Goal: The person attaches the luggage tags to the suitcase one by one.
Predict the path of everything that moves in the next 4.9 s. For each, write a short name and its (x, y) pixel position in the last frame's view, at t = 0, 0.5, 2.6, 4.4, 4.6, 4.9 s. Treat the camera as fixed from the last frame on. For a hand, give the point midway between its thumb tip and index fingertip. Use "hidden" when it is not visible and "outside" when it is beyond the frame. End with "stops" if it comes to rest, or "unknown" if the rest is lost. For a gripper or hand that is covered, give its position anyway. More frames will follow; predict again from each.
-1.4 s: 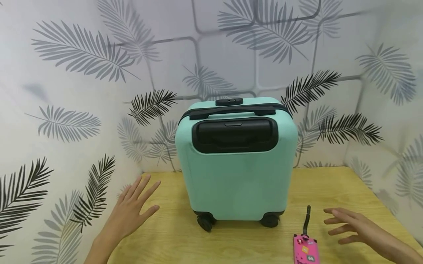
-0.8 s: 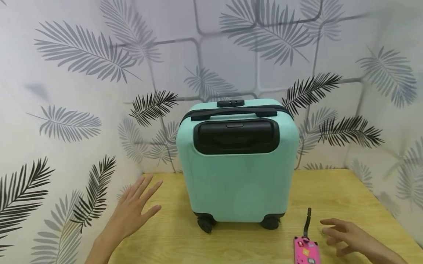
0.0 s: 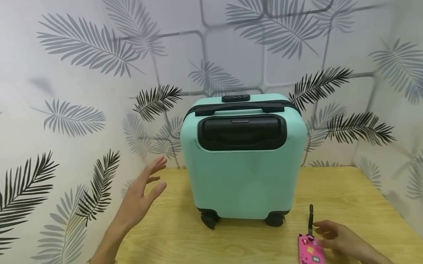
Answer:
pink luggage tag with black strap: (311, 252) (311, 252) (308, 247) hidden (325, 191) (327, 184)
left hand: (169, 168) (176, 165) (188, 167) (188, 164) stops
right hand: (308, 223) (302, 226) (296, 218) unknown

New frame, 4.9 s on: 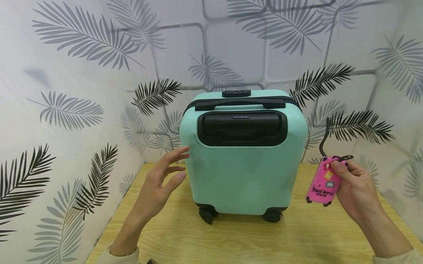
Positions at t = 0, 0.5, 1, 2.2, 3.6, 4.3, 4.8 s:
pink luggage tag with black strap: (326, 181) (336, 171) (339, 164) (307, 137) (285, 127) (272, 128) (267, 129)
left hand: (189, 158) (191, 158) (195, 157) (211, 123) (230, 94) (238, 100) (244, 100)
right hand: (323, 162) (333, 148) (336, 140) (290, 109) (264, 106) (256, 107) (253, 108)

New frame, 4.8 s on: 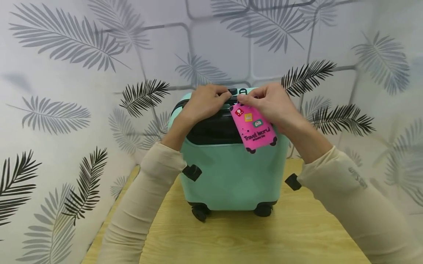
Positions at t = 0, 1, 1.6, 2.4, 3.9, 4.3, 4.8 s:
pink luggage tag with black strap: (252, 126) (247, 128) (243, 129) (236, 129) (226, 121) stops
left hand: (230, 99) (231, 100) (231, 93) (230, 94) (228, 91) stops
right hand: (238, 106) (234, 107) (235, 107) (229, 106) (229, 95) stops

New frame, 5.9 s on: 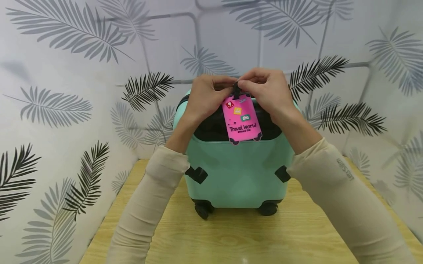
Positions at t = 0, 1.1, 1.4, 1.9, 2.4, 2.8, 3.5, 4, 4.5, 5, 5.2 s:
pink luggage tag with black strap: (241, 119) (238, 117) (239, 118) (239, 117) (238, 115) (239, 117) (236, 116) (232, 113) stops

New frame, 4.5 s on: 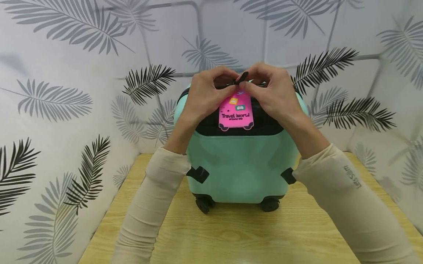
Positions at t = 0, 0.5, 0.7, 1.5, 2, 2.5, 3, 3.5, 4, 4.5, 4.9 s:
right hand: (239, 86) (241, 87) (241, 86) (239, 88) (240, 90) (240, 92) (241, 89) (243, 85) (241, 80) (235, 81) (235, 77)

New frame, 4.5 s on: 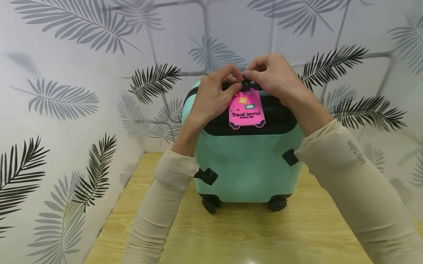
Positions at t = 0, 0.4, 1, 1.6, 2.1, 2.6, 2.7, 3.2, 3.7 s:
right hand: (243, 80) (242, 76) (244, 77) (244, 75) (242, 80) (244, 77) (245, 75) (248, 67) unknown

